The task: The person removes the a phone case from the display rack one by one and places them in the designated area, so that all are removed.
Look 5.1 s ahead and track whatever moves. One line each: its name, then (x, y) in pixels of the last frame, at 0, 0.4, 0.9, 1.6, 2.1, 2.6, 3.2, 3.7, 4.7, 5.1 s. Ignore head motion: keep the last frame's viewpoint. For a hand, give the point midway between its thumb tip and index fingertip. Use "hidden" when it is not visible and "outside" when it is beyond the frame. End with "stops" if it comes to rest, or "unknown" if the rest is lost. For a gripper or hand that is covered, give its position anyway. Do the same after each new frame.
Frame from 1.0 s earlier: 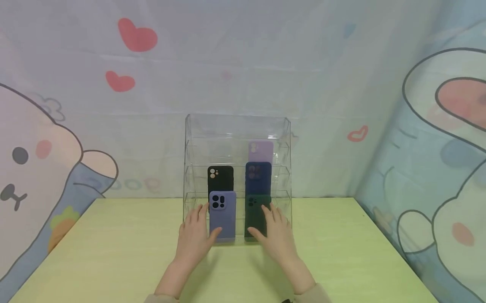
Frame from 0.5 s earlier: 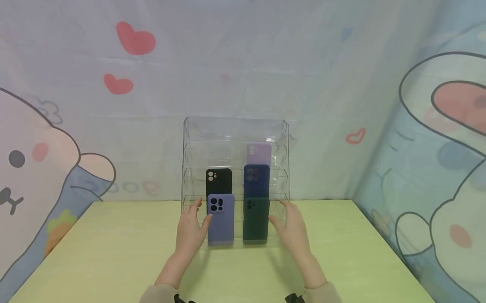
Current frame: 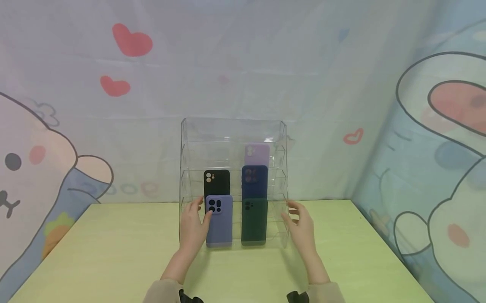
periwinkle purple phone case: (219, 221) (219, 221) (219, 221) (220, 221) (220, 221) (219, 221) (218, 220) (214, 214) (248, 240) (260, 254)
left hand: (208, 200) (208, 200) (209, 200) (208, 202) (209, 206) (210, 209) (208, 209) (204, 204) (236, 224) (247, 235)
right hand: (281, 203) (286, 207) (286, 212) (284, 215) (283, 218) (283, 219) stops

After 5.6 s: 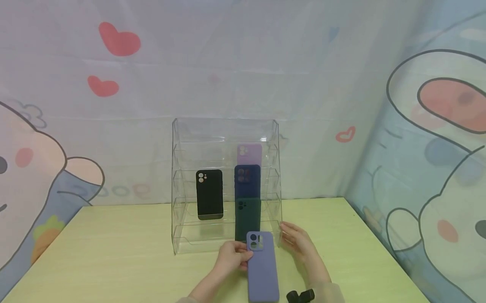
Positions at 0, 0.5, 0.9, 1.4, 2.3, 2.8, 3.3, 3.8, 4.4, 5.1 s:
periwinkle purple phone case: (263, 266) (273, 276) (282, 281) stops
left hand: (249, 246) (260, 256) (269, 262) (268, 262) (259, 252) (245, 226) (237, 217) stops

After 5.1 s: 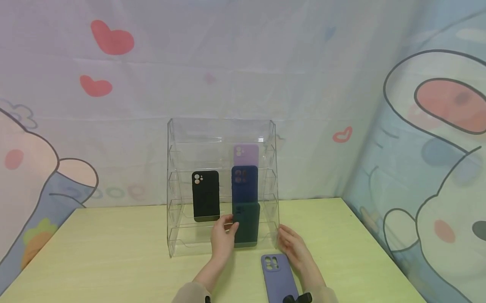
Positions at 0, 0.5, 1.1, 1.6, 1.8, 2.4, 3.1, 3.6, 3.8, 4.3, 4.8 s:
dark green phone case: (246, 224) (246, 224) (242, 220) (240, 225) (242, 235) (247, 260) (251, 276) (251, 282) stops
left hand: (235, 216) (235, 216) (232, 213) (228, 217) (231, 224) (235, 244) (239, 259) (239, 264) (240, 265) (239, 270) (239, 271)

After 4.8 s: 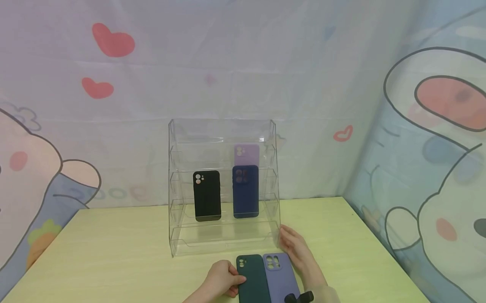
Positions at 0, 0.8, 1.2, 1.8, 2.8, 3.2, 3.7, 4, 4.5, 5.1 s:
left hand: (241, 271) (229, 245) (213, 219) (196, 185) (197, 172) (197, 175) (197, 181) (198, 183) (197, 184) (193, 183)

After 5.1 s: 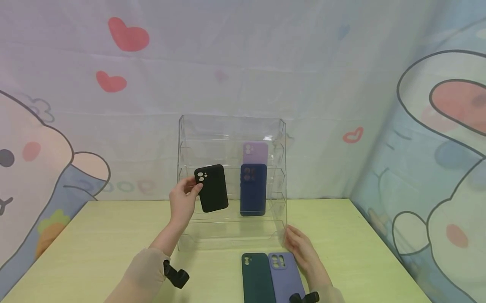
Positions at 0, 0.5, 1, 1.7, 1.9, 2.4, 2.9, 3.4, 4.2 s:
black phone case: (212, 189) (216, 203) (221, 230) (226, 260) (228, 268) (227, 278) (228, 280) stops
left hand: (201, 180) (203, 190) (211, 211) (217, 237) (217, 243) (219, 254) (218, 257) (219, 260) (220, 251)

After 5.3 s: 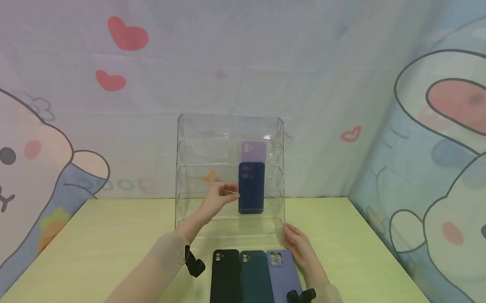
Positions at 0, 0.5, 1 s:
left hand: (237, 188) (236, 171) (240, 172)

